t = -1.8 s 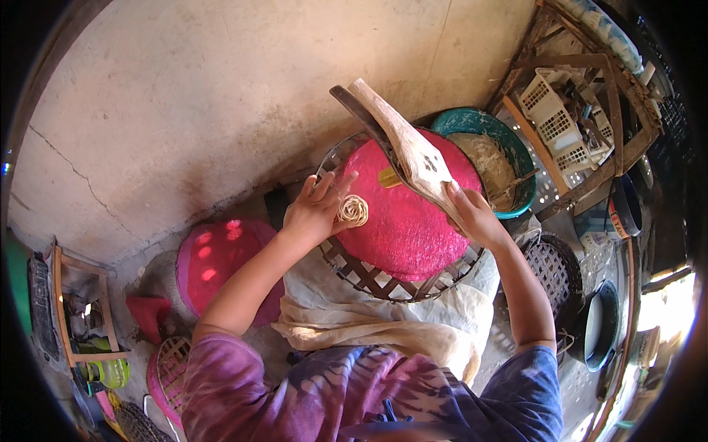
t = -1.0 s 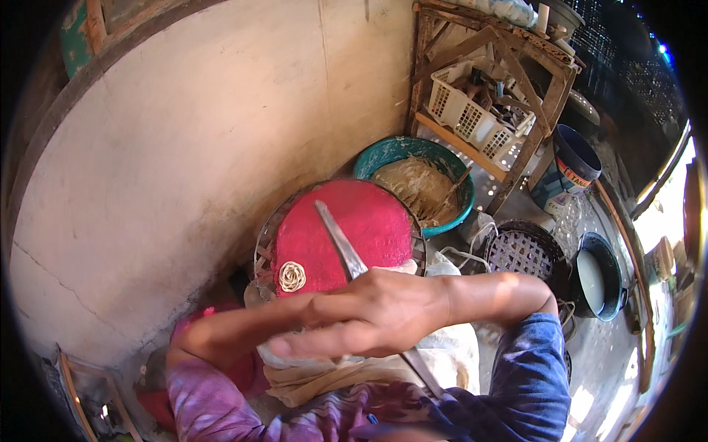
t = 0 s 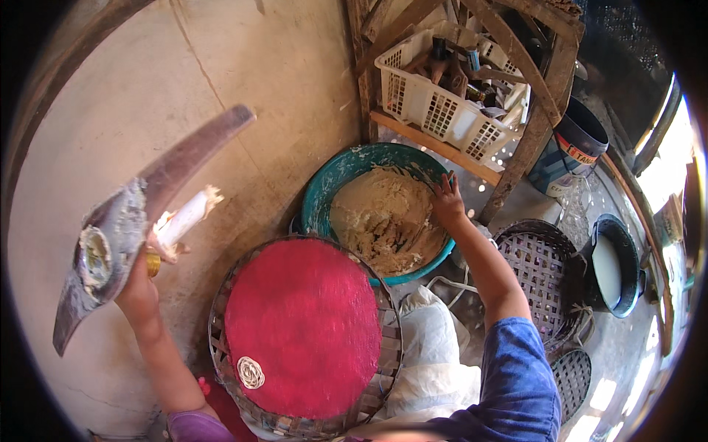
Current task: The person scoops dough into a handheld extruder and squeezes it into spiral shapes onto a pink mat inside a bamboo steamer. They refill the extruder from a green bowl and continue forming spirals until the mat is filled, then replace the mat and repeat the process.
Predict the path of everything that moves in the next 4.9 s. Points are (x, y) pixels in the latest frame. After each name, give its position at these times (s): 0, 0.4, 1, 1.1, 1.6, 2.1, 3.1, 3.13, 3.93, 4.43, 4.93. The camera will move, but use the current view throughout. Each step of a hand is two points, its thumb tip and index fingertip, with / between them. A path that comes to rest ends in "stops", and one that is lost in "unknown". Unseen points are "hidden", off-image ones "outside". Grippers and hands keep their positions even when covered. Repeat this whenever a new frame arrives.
dark-handled brass extruder barrel: (105, 249) (105, 295) hidden hidden hidden outside (134, 419) (133, 417) (117, 395) (108, 383) (118, 401)
light wooden extruder plunger: (177, 227) (167, 263) (144, 440) outside outside outside (193, 403) (192, 402) (186, 400) (181, 391) (186, 402)
round red mesh mat: (205, 419) (205, 419) (205, 419) (205, 419) (222, 423) (230, 269) (382, 182) (382, 183) (384, 188) stops
wooden dough spatula: (426, 230) (422, 238) (434, 248) stops
left hand: (134, 240)/(121, 226) (125, 285)/(110, 272) unknown
right hand: (434, 204)/(433, 197) (442, 242)/(444, 240) (278, 420)/(265, 423) (251, 441)/(242, 441) (256, 431)/(253, 428) (235, 163)/(235, 153) (426, 217)/(417, 204) (429, 219)/(420, 205) (358, 196)/(372, 179) (349, 187)/(365, 173) (380, 185)/(394, 174)

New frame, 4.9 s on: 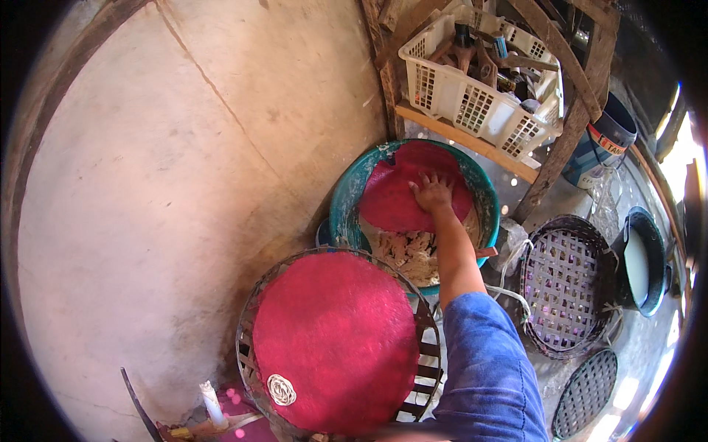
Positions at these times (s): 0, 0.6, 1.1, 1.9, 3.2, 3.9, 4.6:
dark-handled brass extruder barrel: (146, 418) (130, 379) (215, 348) (284, 357) (208, 369) (118, 359) (264, 380)
light wooden extruder plunger: (216, 415) (172, 383) (177, 380) (190, 371) (187, 408) (181, 405) (395, 434)
wooden dough spatula: (485, 253) (457, 256) (439, 249) (437, 399) (253, 441) (450, 237) (466, 340)
left hand: (163, 405)/(158, 401) (144, 372)/(129, 363) (192, 311)/(182, 300) (282, 336)/(266, 338) (229, 366)/(200, 354) (140, 360)/(121, 346) (289, 381)/(267, 359)
right hand: (410, 184)/(423, 171) (476, 268)/(474, 261) (435, 274)/(435, 273) (510, 368)/(496, 342) (329, 425)/(288, 414) (480, 255)/(479, 234) (438, 436)/(365, 413)

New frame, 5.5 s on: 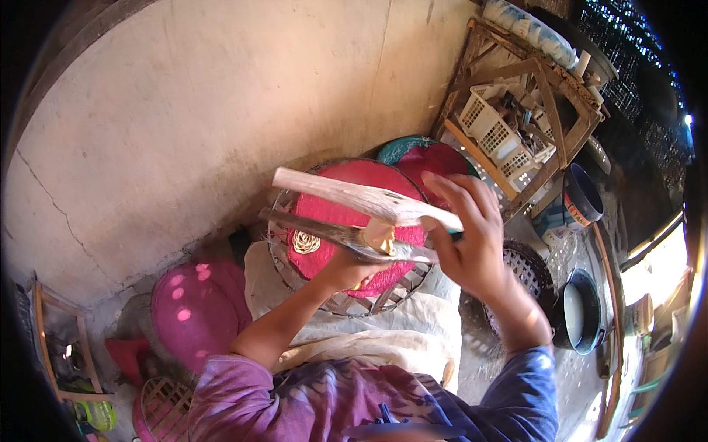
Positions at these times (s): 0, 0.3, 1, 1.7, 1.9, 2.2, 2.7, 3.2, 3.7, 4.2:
dark-handled brass extruder barrel: (357, 243) (353, 230) (308, 217) (281, 196) (289, 196) (309, 197) (314, 195) (354, 186) (478, 210) (428, 248)
light wooden extruder plunger: (379, 207) (374, 192) (286, 182) (247, 190) (260, 197) (278, 194) (284, 191) (324, 181) (458, 183) (444, 216)
left hand: (391, 263)/(389, 249) (384, 242)/(382, 233) (332, 222)/(328, 221) (284, 196)/(284, 223) (291, 199)/(293, 229) (315, 201)/(314, 233) (315, 199)/(317, 232) (359, 193)/(350, 222) (485, 216)/(470, 233) (444, 268)/(443, 262)
right hand: (424, 219)/(433, 178) (388, 231)/(397, 214) (461, 183)/(466, 188) (328, 258)/(327, 228) (329, 264)/(332, 239) (340, 263)/(352, 239) (352, 265)/(361, 242) (380, 258)/(392, 239) (483, 270)/(487, 263) (442, 353)/(438, 350)

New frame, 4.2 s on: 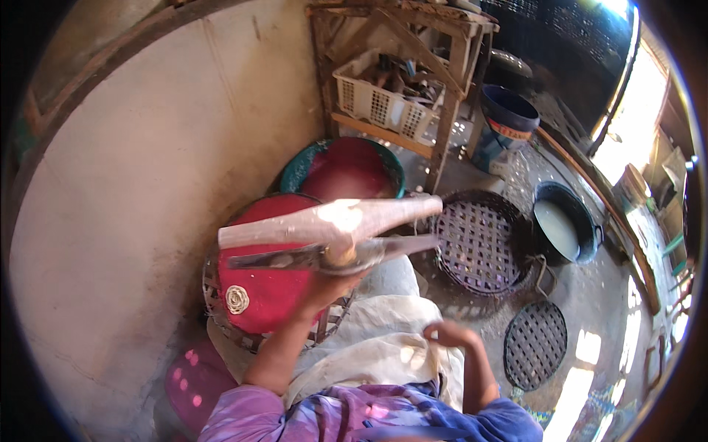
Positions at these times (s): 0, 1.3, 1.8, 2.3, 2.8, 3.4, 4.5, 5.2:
dark-handled brass extruder barrel: (341, 260) (242, 287) (238, 296) (275, 293) (275, 292) (257, 280) (305, 284) (295, 280)
light wooden extruder plunger: (341, 221) (233, 257) (234, 268) (262, 267) (253, 268) (261, 252) (299, 256) (277, 251)
left hand: (365, 272)/(364, 265) (164, 252)/(173, 241) (155, 256)/(166, 248) (180, 256)/(185, 261) (169, 270)/(176, 273) (167, 237)/(186, 232) (207, 234)/(219, 239) (167, 236)/(179, 243)
right hand: (428, 339)/(424, 337) (245, 260)/(266, 273) (263, 266)/(287, 284) (292, 242)/(276, 283) (289, 251)/(274, 278) (298, 241)/(306, 274) (339, 224)/(330, 266) (316, 252)/(315, 267)

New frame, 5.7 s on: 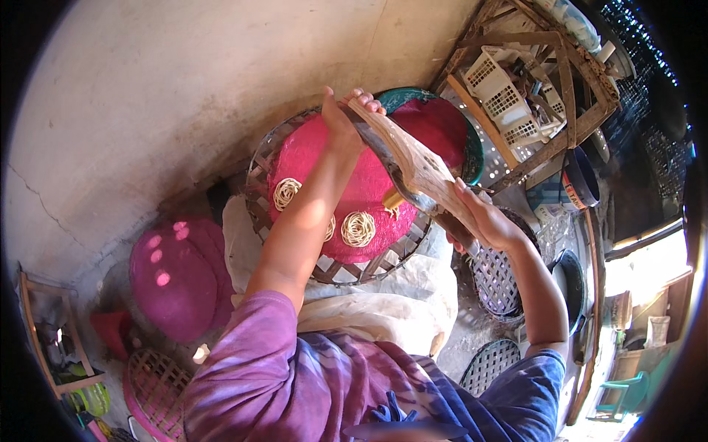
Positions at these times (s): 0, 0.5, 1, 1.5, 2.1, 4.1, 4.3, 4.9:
dark-handled brass extruder barrel: (409, 196) (418, 206) (421, 206) (410, 178) (430, 168) (411, 130) (412, 140) (415, 149)
light wooden extruder plunger: (424, 169) (432, 181) (427, 181) (426, 160) (440, 148) (420, 110) (422, 121) (419, 125)
left hand: (323, 92)/(353, 100) (332, 98)/(357, 109) (333, 108)/(344, 122) (316, 63)/(345, 83) (348, 71)/(370, 82) (341, 50)/(357, 59) (344, 56)/(356, 64) (339, 69)/(344, 77)
right hand: (461, 183)/(443, 218) (471, 195)/(459, 238) (453, 192)/(413, 200) (478, 165)/(439, 190) (472, 153)/(466, 195) (451, 118)/(448, 153) (454, 126)/(451, 161) (456, 128)/(421, 146)

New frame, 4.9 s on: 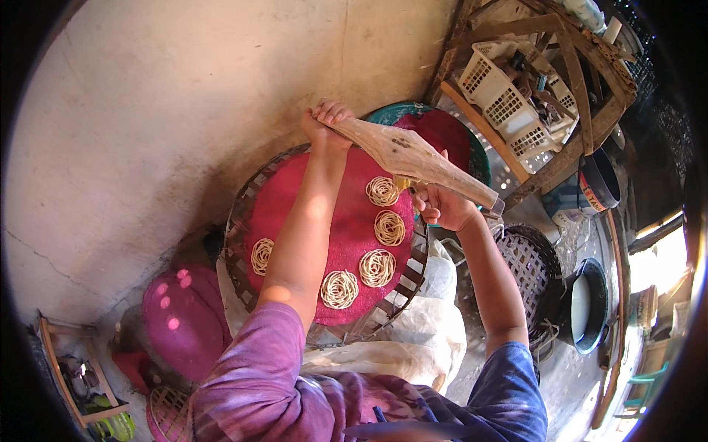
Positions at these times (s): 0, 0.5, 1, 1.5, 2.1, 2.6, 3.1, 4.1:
dark-handled brass extruder barrel: (405, 182) (336, 238) (210, 338) (208, 360) (182, 352) (161, 344) (220, 339) (278, 206)
light wooden extruder plunger: (407, 154) (370, 149) (226, 371) (223, 383) (199, 373) (176, 370) (290, 362) (489, 207)
left hand: (308, 102)/(313, 112) (232, 79)/(240, 99) (88, 294)/(137, 353) (128, 310)/(171, 358) (136, 316)/(177, 361) (85, 320)/(124, 361) (315, 377)/(328, 345) (317, 229)/(325, 204)
right hand: (448, 154)/(408, 182) (407, 191)/(398, 165) (428, 243)/(435, 226) (370, 304)/(369, 294) (299, 239)/(301, 229) (283, 313)/(264, 279) (349, 362)/(332, 306) (572, 159)/(577, 146)

